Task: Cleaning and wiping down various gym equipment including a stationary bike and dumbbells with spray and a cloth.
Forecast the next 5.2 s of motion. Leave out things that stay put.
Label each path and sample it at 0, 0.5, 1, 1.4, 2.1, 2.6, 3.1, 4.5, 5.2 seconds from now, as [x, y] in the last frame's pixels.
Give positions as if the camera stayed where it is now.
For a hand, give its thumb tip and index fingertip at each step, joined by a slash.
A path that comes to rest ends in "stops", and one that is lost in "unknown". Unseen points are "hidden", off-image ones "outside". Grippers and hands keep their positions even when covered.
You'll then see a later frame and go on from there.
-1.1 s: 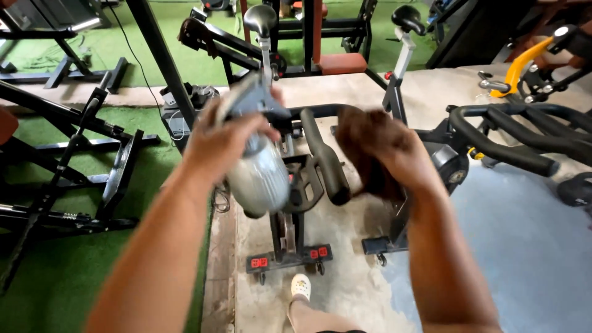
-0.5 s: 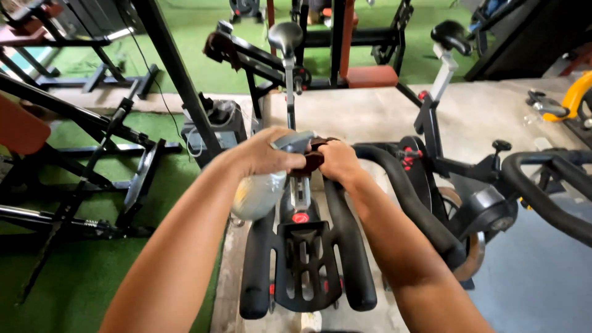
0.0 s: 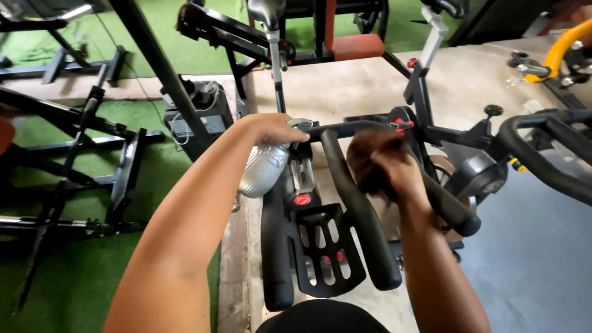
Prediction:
translucent spray bottle with grey trigger: [266, 164] [298, 155] [301, 156] [264, 158] [258, 169] [262, 163] [272, 170] [219, 180] [237, 173]
dark brown cloth: [372, 157] [352, 133] [351, 129] [318, 158] [330, 183] [303, 140] [338, 126] [267, 149] [272, 135]
left hand: [304, 139]/[292, 130] [325, 150]/[313, 142] [325, 150]/[316, 143] [284, 152]/[279, 149] [281, 154]/[280, 146] [282, 150]/[277, 148] [291, 156]/[285, 154] [250, 165]/[240, 158] [247, 168]/[243, 163]
right hand: [378, 154]/[374, 153] [350, 143]/[354, 128] [342, 138]/[344, 126] [337, 163]/[319, 158] [334, 178]/[327, 178] [317, 140]/[309, 138] [347, 130]/[343, 124] [275, 155]/[269, 150] [270, 139]/[266, 131]

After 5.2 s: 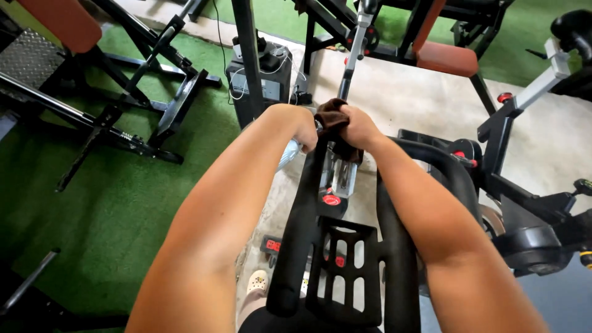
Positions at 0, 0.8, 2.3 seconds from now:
translucent spray bottle with grey trigger: [290, 150] [263, 156] [187, 266]
dark brown cloth: [336, 123] [305, 124] [247, 302]
left hand: [303, 150]/[299, 143] [286, 153]/[279, 143] [226, 253]/[239, 231]
right hand: [333, 127]/[331, 117] [314, 138]/[303, 129] [271, 327]/[247, 307]

